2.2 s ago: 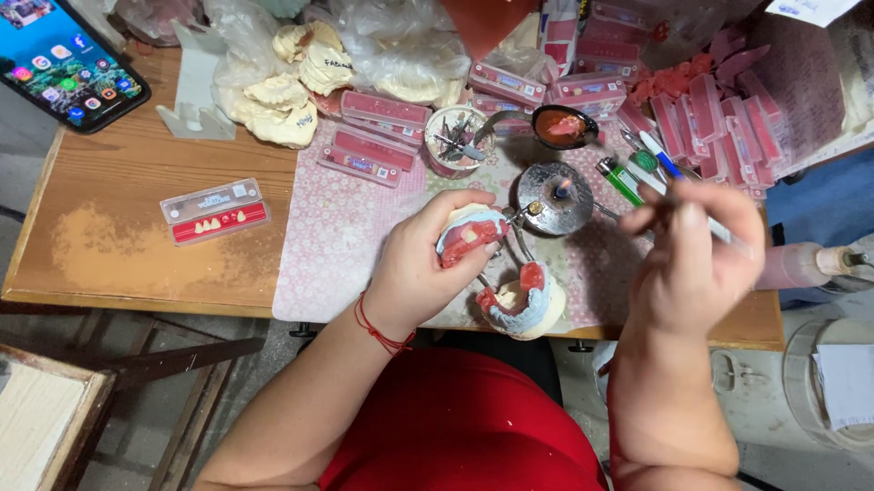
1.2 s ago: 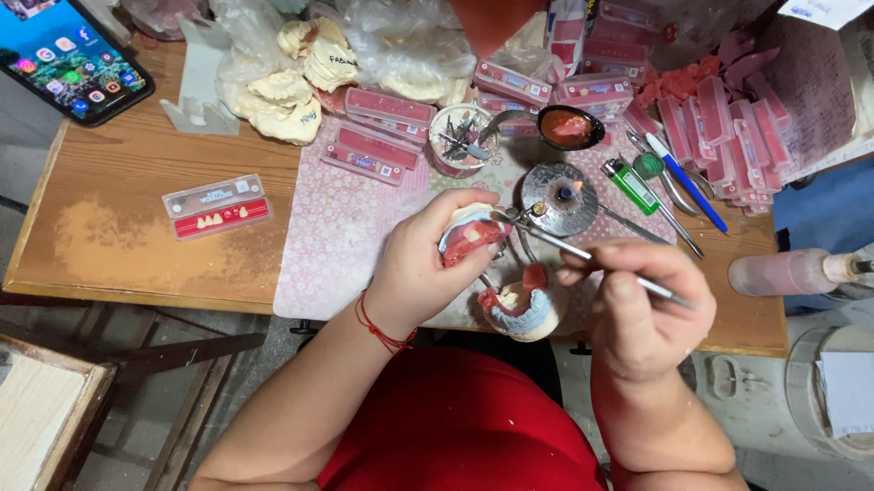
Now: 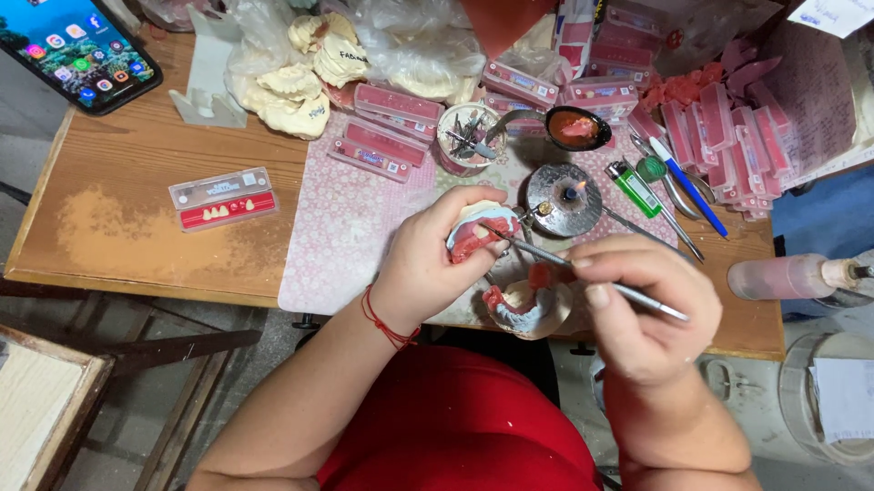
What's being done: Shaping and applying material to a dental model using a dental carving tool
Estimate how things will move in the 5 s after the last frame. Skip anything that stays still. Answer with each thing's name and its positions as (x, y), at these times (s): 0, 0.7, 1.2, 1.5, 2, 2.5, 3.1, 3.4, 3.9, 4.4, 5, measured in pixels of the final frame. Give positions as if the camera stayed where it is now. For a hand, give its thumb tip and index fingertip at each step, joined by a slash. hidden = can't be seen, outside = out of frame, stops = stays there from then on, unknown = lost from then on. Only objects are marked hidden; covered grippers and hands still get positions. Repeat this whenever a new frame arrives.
metal dental carving tool: (584, 271) (578, 283) (590, 274) (594, 275) (698, 181) (703, 185) (640, 252) stops
right hand: (586, 284)/(580, 273) (579, 295)/(560, 287) (594, 280)/(580, 267) (596, 285)/(578, 269) (698, 178)/(692, 170) (706, 190)/(691, 178) (636, 256)/(640, 241) (627, 258)/(631, 245) (556, 262)/(556, 261) (554, 259)/(549, 258) (555, 261)/(549, 259)

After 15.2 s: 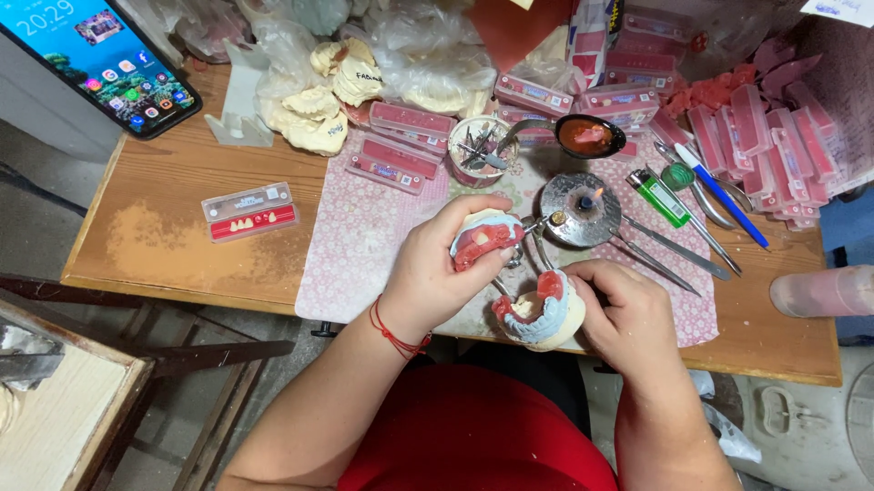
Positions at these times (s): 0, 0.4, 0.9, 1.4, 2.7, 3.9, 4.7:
dental model on hinged articulator: (516, 276) (515, 275) (515, 275) (471, 282) (241, 299) (458, 262) (436, 285)
left hand: (504, 255)/(506, 207) (504, 254)/(505, 206) (504, 255)/(505, 208) (450, 255)/(449, 205) (216, 272)/(181, 225) (456, 252)/(453, 198) (447, 280)/(454, 222)
right hand: (568, 274)/(561, 272) (568, 275)/(561, 273) (568, 276)/(561, 274) (564, 277)/(561, 275) (368, 208)/(374, 195) (498, 206)/(505, 184) (475, 311)/(475, 295)

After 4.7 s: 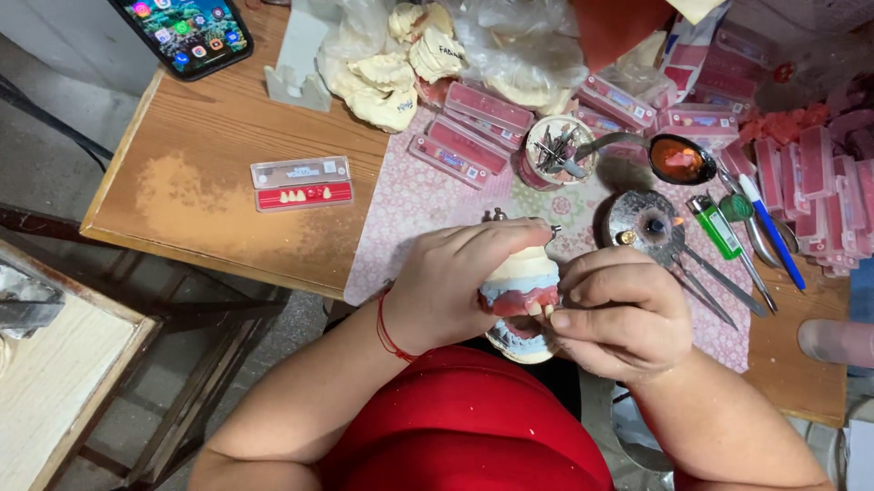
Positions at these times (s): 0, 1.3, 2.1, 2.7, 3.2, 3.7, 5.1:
dental model on hinged articulator: (520, 300) (519, 306) (519, 307) (519, 307) (518, 307) (520, 288) (541, 303)
small artificial tooth: (549, 310) (544, 316) (544, 315) (544, 314) (543, 314) (543, 280) (560, 303)
left hand: (539, 300)/(543, 235) (539, 309)/(545, 244) (539, 308)/(545, 245) (542, 305)/(545, 242) (536, 307)/(544, 241) (531, 284)/(540, 223) (535, 318)/(570, 253)
right hand: (557, 333)/(559, 317) (552, 339)/(557, 323) (551, 337)/(555, 323) (550, 337)/(555, 321) (554, 334)/(557, 321) (553, 338)/(597, 279) (532, 360)/(567, 273)

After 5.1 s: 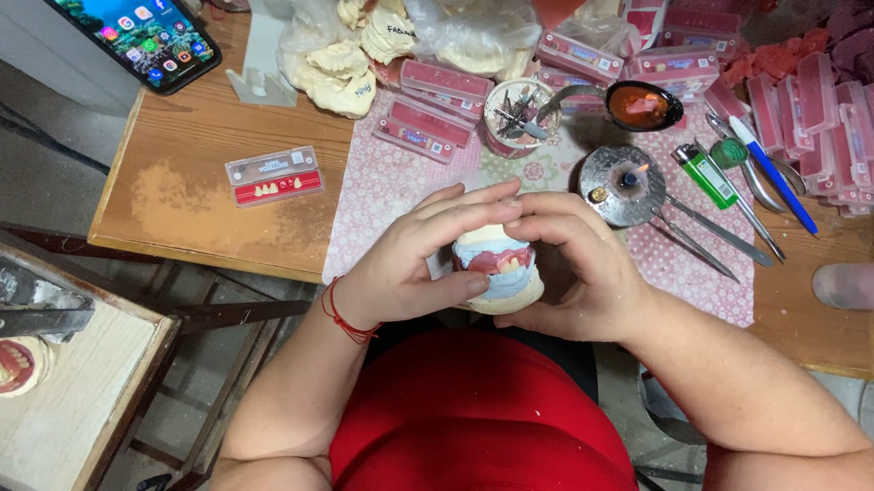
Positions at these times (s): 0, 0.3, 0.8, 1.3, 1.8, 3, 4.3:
dental model on hinged articulator: (494, 263) (496, 267) (491, 265) (476, 261) stops
small artificial tooth: (513, 262) (517, 265) (513, 264) (498, 259) stops
left hand: (489, 279)/(514, 210) (504, 332)/(517, 212) (506, 285)/(519, 210) (489, 291)/(500, 213) (466, 242)/(501, 198) (484, 235)/(499, 222) (479, 227)/(499, 217)
right hand: (497, 323)/(516, 230) (500, 325)/(522, 232) (495, 309)/(521, 232) (484, 308)/(510, 235) (495, 316)/(532, 254) (486, 293)/(517, 260) (492, 277)/(500, 265)

